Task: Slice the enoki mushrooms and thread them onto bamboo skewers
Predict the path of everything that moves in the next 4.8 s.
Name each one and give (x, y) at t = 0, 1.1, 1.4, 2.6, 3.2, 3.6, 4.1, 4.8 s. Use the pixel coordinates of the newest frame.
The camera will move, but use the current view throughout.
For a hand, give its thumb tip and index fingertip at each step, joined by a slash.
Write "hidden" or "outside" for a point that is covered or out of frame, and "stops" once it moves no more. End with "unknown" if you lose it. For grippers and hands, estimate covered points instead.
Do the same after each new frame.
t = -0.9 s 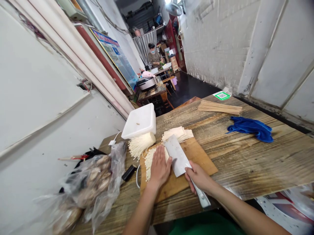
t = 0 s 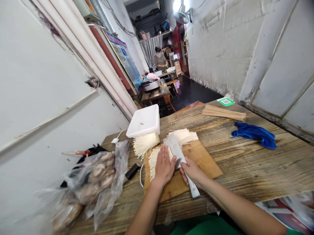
steel cleaver: (180, 159) (170, 165) (163, 155) (207, 167) (198, 179) (197, 180) (197, 180) (193, 181)
enoki mushroom slice: hidden (158, 151) (148, 140) (178, 136) stops
left hand: (174, 157)/(167, 147) (166, 155)/(159, 142) (158, 143)/(147, 127) (179, 165)/(167, 146) (176, 176)/(170, 152) (180, 168)/(174, 153) stops
right hand: (181, 165)/(183, 167) (169, 175)/(168, 173) (161, 166)/(162, 165) (212, 174)/(213, 178) (203, 187)/(204, 189) (201, 189)/(203, 193) (201, 188)/(203, 193) (193, 185)/(196, 188)

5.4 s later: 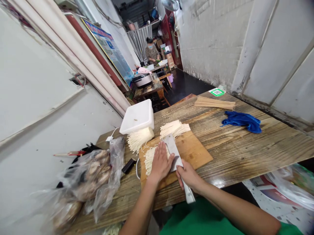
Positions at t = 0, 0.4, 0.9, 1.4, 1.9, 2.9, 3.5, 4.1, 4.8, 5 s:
steel cleaver: (176, 161) (175, 163) (160, 142) (181, 130) (211, 126) (191, 170) (189, 171) (187, 171) (182, 179) (180, 181)
enoki mushroom slice: hidden (160, 152) (143, 130) (167, 124) (171, 130) stops
left hand: (173, 155)/(165, 144) (169, 154)/(163, 142) (154, 132)/(144, 118) (178, 121)/(170, 116) (176, 122)/(169, 115) (174, 157)/(168, 146) stops
right hand: (177, 170)/(180, 171) (173, 172)/(175, 171) (160, 152)/(161, 152) (179, 133)/(180, 132) (209, 136)/(212, 138) (194, 175)/(196, 181) (192, 175)/(195, 181) (188, 174)/(191, 179) (181, 182)/(184, 183) (179, 188)/(181, 188)

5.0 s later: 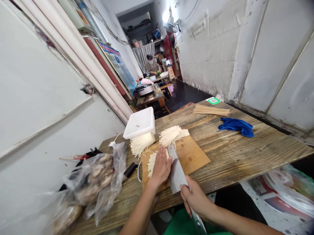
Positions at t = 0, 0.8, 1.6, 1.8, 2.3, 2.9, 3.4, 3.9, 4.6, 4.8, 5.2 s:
steel cleaver: (179, 179) (174, 158) (186, 140) (203, 133) (193, 167) (188, 162) (180, 146) (183, 147) (193, 172) (191, 175) (190, 175)
enoki mushroom bunch: (154, 163) (154, 163) (154, 163) (154, 163) (154, 163) (163, 162) (163, 161) (162, 163) (155, 163) stops
enoki mushroom slice: hidden (150, 132) (169, 133) (170, 134) (166, 135) stops
left hand: (170, 158)/(165, 147) (159, 134)/(151, 120) unknown
right hand: (178, 185)/(180, 186) (174, 168)/(177, 170) (188, 141)/(188, 140) (204, 141)/(206, 141) (197, 173)/(199, 176) (191, 167)/(194, 168) (183, 149)/(182, 149) (186, 152)/(187, 153) (196, 178)/(198, 183) (194, 180)/(195, 184) (193, 178)/(194, 184)

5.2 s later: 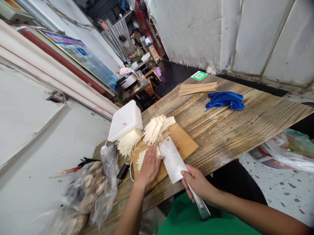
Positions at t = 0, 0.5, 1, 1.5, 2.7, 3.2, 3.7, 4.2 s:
steel cleaver: (177, 168) (177, 168) (176, 171) (175, 170) (168, 175) (160, 178) (145, 174) (126, 163)
enoki mushroom slice: hidden hidden hidden hidden hidden hidden (130, 155) (106, 142)
left hand: (159, 157)/(156, 145) (158, 158)/(156, 147) (159, 159)/(156, 146) (159, 159)/(156, 146) (159, 159)/(154, 146) (155, 160)/(150, 147) (138, 155)/(132, 141) (120, 141)/(111, 126)
right hand: (180, 171)/(183, 177) (180, 173)/(183, 177) (181, 174)/(183, 180) (180, 173)/(180, 178) (170, 174)/(169, 177) (161, 182)/(160, 183) (147, 178)/(144, 181) (129, 167)/(127, 168)

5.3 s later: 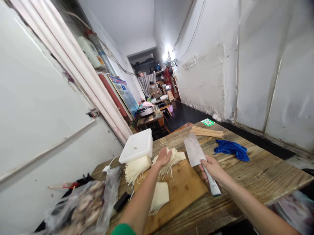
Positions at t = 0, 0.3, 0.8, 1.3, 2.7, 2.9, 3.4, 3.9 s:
steel cleaver: (197, 159) (198, 184) (183, 214) (182, 214) (178, 218) (175, 207) (172, 216) (169, 216)
left hand: (171, 150)/(166, 148) (159, 156)/(157, 151) (165, 196)/(162, 182) stops
right hand: (199, 162)/(200, 163) (200, 188)/(204, 191) (187, 217)/(190, 225) (185, 220)/(187, 230) (181, 221)/(181, 228) (178, 216)/(178, 221) (174, 222)/(172, 225) (172, 224)/(168, 225)

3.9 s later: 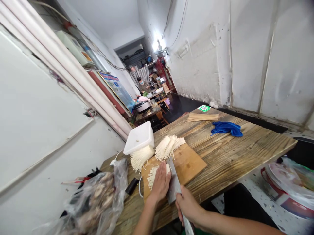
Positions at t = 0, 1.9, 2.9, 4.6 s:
steel cleaver: (175, 188) (188, 147) (200, 135) (201, 142)
enoki mushroom slice: hidden (171, 138) (164, 146) (161, 148)
right hand: (178, 193)/(174, 194) (183, 148)/(186, 149) (203, 139)/(202, 138) (246, 201)/(242, 201)

